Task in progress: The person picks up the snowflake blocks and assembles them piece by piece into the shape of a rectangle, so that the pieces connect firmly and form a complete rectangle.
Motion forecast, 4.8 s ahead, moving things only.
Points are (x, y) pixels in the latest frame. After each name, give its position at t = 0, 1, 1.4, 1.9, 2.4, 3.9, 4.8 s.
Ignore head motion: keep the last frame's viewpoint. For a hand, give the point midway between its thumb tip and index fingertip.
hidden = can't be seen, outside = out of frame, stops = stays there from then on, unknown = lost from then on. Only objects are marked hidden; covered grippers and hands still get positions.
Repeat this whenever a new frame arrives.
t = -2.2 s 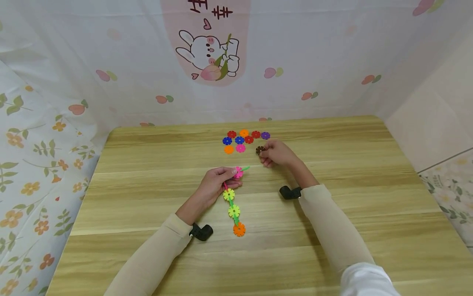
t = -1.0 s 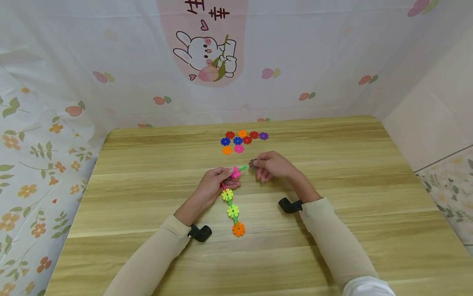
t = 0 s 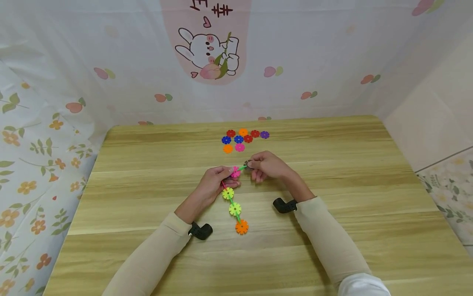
multicolored snowflake block assembly: (228, 193) (241, 198) (238, 199) (238, 202) (240, 201) stops
brown snowflake block: (248, 164) (249, 161) (244, 163) (232, 164) (225, 166) stops
pink snowflake block: (239, 147) (239, 147) (239, 147) (239, 147) (239, 147) (247, 151) (249, 156)
left hand: (237, 171) (246, 169) (246, 166) (236, 169) (229, 172) (230, 174) (227, 170)
right hand: (251, 168) (252, 162) (248, 164) (248, 153) (244, 148) (248, 153) (250, 158)

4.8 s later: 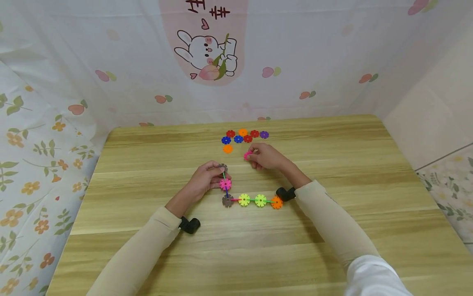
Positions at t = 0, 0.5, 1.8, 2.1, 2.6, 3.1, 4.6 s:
pink snowflake block: (248, 155) (248, 154) (231, 165) stops
right hand: (250, 157) (250, 156) (235, 169) (234, 170) (233, 171) (237, 168) (236, 142)

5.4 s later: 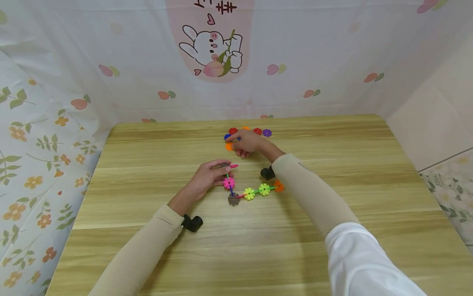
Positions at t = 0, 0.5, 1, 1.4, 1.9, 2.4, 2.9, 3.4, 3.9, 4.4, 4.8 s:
orange snowflake block: (229, 146) (234, 148) (240, 149) (246, 149) (247, 154) (244, 161) (239, 161) (237, 162) stops
right hand: (230, 144) (235, 148) (243, 151) (249, 150) (250, 155) (247, 162) (242, 162) (239, 163) stops

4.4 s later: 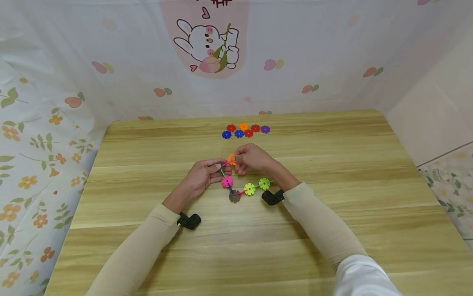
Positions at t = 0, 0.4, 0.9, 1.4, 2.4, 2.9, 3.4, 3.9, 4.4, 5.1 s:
brown snowflake block: (220, 166) (220, 167) (221, 167) (221, 177) (216, 177) stops
right hand: (235, 161) (236, 159) (237, 159) (235, 163) (260, 128) (260, 126) (258, 126) (260, 131) (262, 134) (264, 137)

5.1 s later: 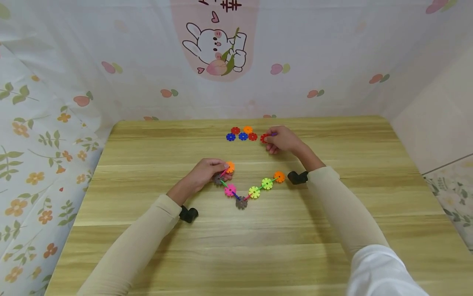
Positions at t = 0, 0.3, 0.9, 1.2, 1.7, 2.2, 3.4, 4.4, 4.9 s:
red snowflake block: (265, 138) (261, 140) (253, 148) (248, 153) (240, 159) (236, 162) stops
right hand: (268, 140) (264, 141) (257, 152) (252, 156) (242, 162) (240, 164) (241, 166) (269, 130) (275, 129)

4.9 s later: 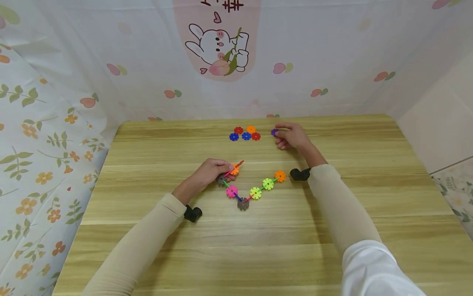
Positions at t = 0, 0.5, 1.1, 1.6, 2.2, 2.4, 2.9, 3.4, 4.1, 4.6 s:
multicolored snowflake block assembly: (252, 196) (252, 196) (251, 196) (251, 196) (260, 190) (262, 186) (266, 183) stops
brown snowflake block: (222, 180) (222, 180) (220, 183) (218, 184) (226, 190) (229, 190) (233, 190) stops
pink snowflake block: (228, 174) (227, 174) (226, 176) (222, 178) (227, 182) (230, 182) (234, 182) stops
red snowflake block: (239, 164) (239, 165) (237, 166) (231, 164) (229, 167) (230, 167) (233, 167) stops
purple snowflake block: (275, 132) (275, 133) (276, 133) (279, 134) (277, 140) (274, 140) (262, 143) (248, 148) (237, 154) (235, 156)
right hand: (278, 128) (278, 130) (278, 133) (280, 137) (279, 142) (277, 142) (264, 145) (251, 151) (239, 157) (238, 158)

